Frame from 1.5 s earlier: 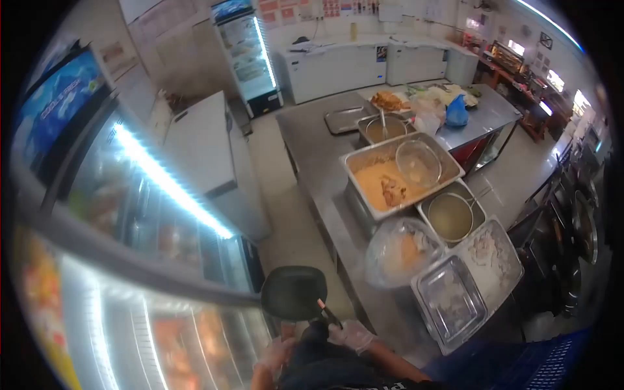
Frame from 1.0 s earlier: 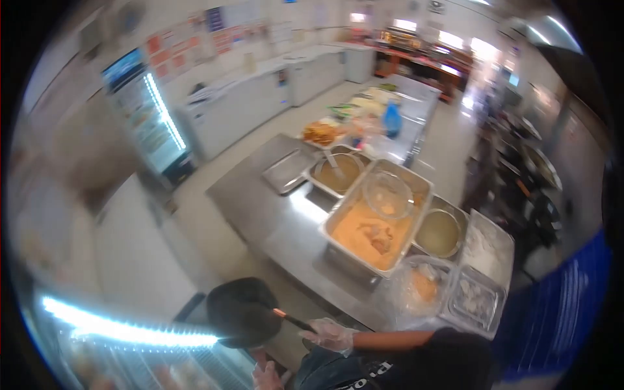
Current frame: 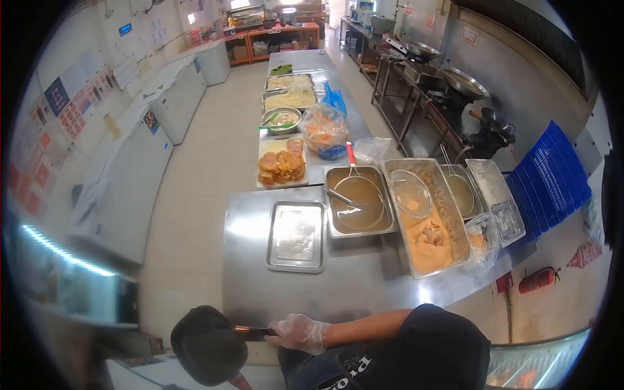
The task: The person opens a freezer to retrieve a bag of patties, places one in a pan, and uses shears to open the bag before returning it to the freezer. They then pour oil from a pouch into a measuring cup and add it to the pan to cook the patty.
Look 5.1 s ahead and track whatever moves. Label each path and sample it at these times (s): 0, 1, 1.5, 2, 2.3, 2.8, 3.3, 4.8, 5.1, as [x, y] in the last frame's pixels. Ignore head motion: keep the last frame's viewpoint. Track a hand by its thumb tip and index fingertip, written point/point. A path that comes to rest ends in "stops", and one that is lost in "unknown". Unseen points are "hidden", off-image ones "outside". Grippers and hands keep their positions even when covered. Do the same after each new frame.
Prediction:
black square grill pan: [209, 345] [155, 251] [148, 179] [171, 122] [190, 110] [185, 142] [188, 230] hidden hidden
black spatula with copper band: [242, 330] [161, 255] [157, 184] [175, 127] [191, 117] [179, 152] [180, 243] hidden hidden
left hand: [256, 389]/outside [144, 291]/[143, 294] [133, 206]/[131, 209] [150, 142]/[149, 145] [162, 124]/[161, 126] [153, 150]/[152, 151] [144, 217]/[155, 219] unknown
right hand: [273, 340]/[277, 332] [156, 265]/[165, 273] [152, 188]/[155, 200] [179, 139]/[179, 142] [185, 221]/[188, 224] [147, 261]/[146, 264] [147, 325]/[151, 327] unknown

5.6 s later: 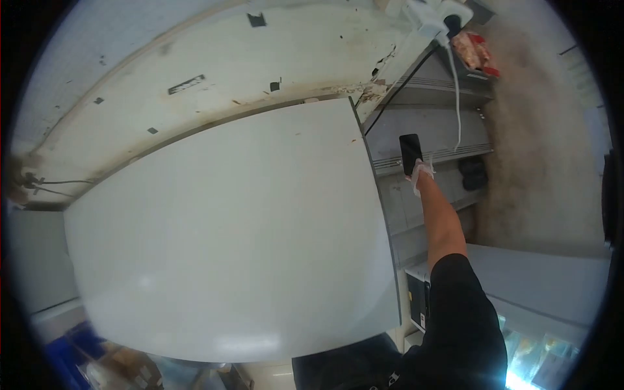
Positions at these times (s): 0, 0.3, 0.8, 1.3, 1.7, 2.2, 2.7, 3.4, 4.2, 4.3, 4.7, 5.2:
black smartphone with charging cable: [410, 154] [399, 145] [393, 148] [393, 148] [393, 148] [393, 148] hidden hidden hidden hidden hidden hidden
white chest freezer lid: [239, 234] [239, 234] [239, 234] [201, 221] [174, 180] [185, 87] [146, 115] [160, 77] stops
white wire basket of food: hidden hidden hidden hidden [127, 320] [127, 320] [127, 320] [141, 278] [144, 274] [149, 276] stops
nearly empty clear plastic bag: hidden hidden hidden hidden hidden hidden hidden hidden hidden hidden [201, 226] [177, 282]
left hand: [207, 378]/[215, 378] [206, 371]/[213, 364] [190, 359]/[197, 353] [181, 364]/[201, 359] unknown
right hand: [410, 162]/[417, 161] [396, 164]/[403, 155] [407, 195]/[401, 196] [368, 304]/[367, 297] [336, 352]/[336, 340] [200, 329]/[197, 321] [151, 318]/[150, 312] [117, 276]/[118, 271] [193, 267]/[189, 258] [193, 252]/[188, 242] [203, 225]/[201, 218] [195, 297]/[185, 297]

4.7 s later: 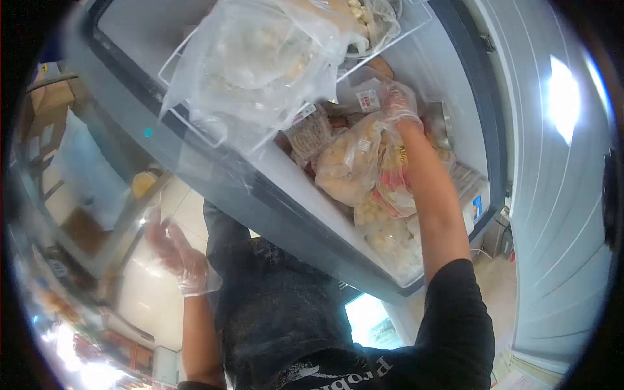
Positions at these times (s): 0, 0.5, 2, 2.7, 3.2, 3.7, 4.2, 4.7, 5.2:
loose crumpled plastic bags: [253, 68] [253, 68] [253, 68] [253, 68] [253, 68] [252, 68] [259, 62] [266, 63] [307, 56]
nearly empty clear plastic bag: [375, 93] [386, 146] [347, 200] [354, 193] [345, 215] [347, 219] [343, 214] [343, 214] [361, 230]
left hand: [170, 225]/[156, 212] [322, 203]/[308, 178] [335, 174]/[322, 170] [332, 161]/[336, 170] [357, 194]/[351, 153] [219, 134]/[207, 90] [207, 97]/[197, 92] [246, 96]/[240, 82] [346, 52]/[341, 9]
right hand: [384, 99]/[387, 90] [408, 205]/[412, 197] [343, 219]/[345, 187] [353, 198]/[351, 178] [348, 226]/[341, 210] [340, 235]/[336, 214] [334, 239]/[330, 224] [341, 234]/[339, 224] [350, 227]/[347, 226]

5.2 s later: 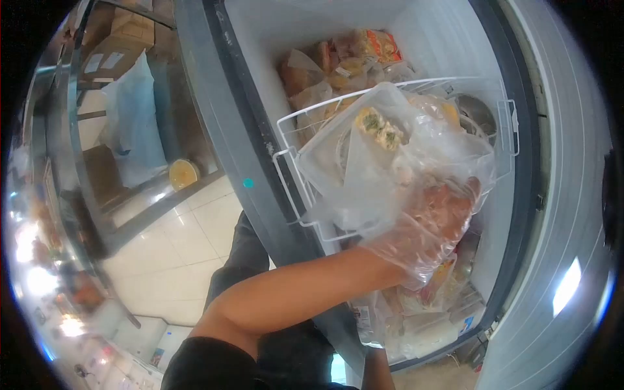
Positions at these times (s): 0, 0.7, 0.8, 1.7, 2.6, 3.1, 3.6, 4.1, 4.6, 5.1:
white wire basket of food: [395, 151] [406, 153] [408, 152] [400, 150] [400, 150] [400, 150] [400, 150] [400, 150] [397, 147] [340, 14]
loose crumpled plastic bags: [409, 175] [389, 159] [389, 154] [374, 109] [362, 122] [285, 17] stops
nearly empty clear plastic bag: [371, 317] [368, 295] [367, 296] hidden [372, 310] [379, 308] [372, 314] [371, 312] [362, 305] [343, 296]
left hand: [449, 211]/[468, 178] [317, 154]/[316, 132] [316, 156]/[314, 142] [349, 164]/[355, 143] [332, 152]/[330, 94] [366, 297]/[390, 296] [366, 307]/[379, 306] [346, 317]/[361, 316] [343, 321]/[356, 318] [348, 317]/[369, 313]
right hand: [363, 312]/[361, 309] [360, 309]/[361, 304] [368, 307]/[366, 300] [355, 302]/[363, 295] [357, 302]/[360, 295] [375, 311]/[379, 302] [368, 322]/[367, 315] [454, 272]/[441, 264] [443, 174]/[434, 163] [403, 30]/[411, 44]

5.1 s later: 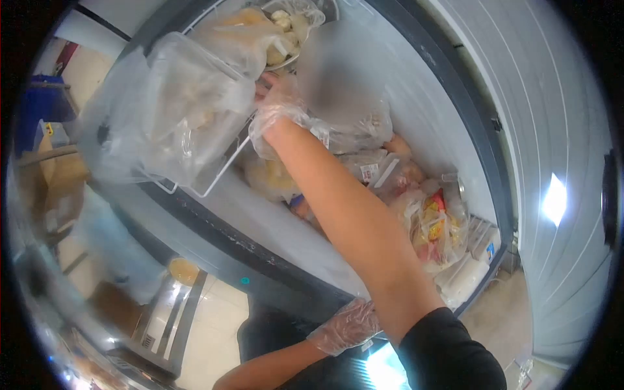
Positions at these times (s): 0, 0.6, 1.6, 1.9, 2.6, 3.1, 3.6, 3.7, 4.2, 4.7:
white wire basket of food: [224, 83] [255, 100] stops
nearly empty clear plastic bag: [366, 307] [379, 298] [373, 291] [372, 287] [371, 289] [369, 292] [375, 292] [377, 297] [377, 303] [377, 302]
left hand: [379, 319]/[392, 309] [365, 325]/[376, 316] [364, 323]/[376, 313] [366, 324]/[377, 315] [366, 323]/[378, 314] [366, 326]/[378, 317] stops
right hand: [287, 65]/[302, 65] [375, 141]/[381, 131] [376, 111]/[390, 105] [362, 122]/[376, 115] [365, 198]/[365, 194] [363, 225]/[366, 221] [358, 240]/[358, 238] [344, 232]/[341, 226] [357, 233]/[363, 229] [333, 231]/[329, 229]

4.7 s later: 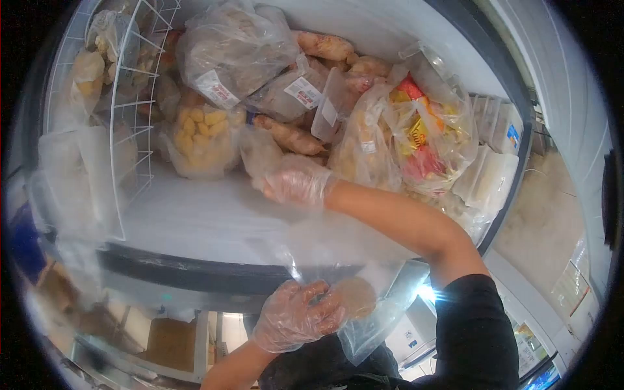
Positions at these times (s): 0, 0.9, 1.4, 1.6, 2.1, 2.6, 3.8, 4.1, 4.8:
nearly empty clear plastic bag: [341, 273] [340, 282] [301, 344] outside outside outside outside outside outside
round frozen patty: [353, 297] [356, 297] [294, 347] outside outside outside outside outside outside
labelled pack of stacked patties: [268, 161] [288, 153] [310, 151] [348, 173] outside outside stops
left hand: [329, 311]/[337, 307] [327, 309]/[338, 307] [280, 363]/[263, 360] outside outside outside outside outside outside
right hand: [264, 190]/[261, 189] [315, 146]/[316, 140] [359, 175]/[356, 161] [414, 201]/[413, 174] unknown

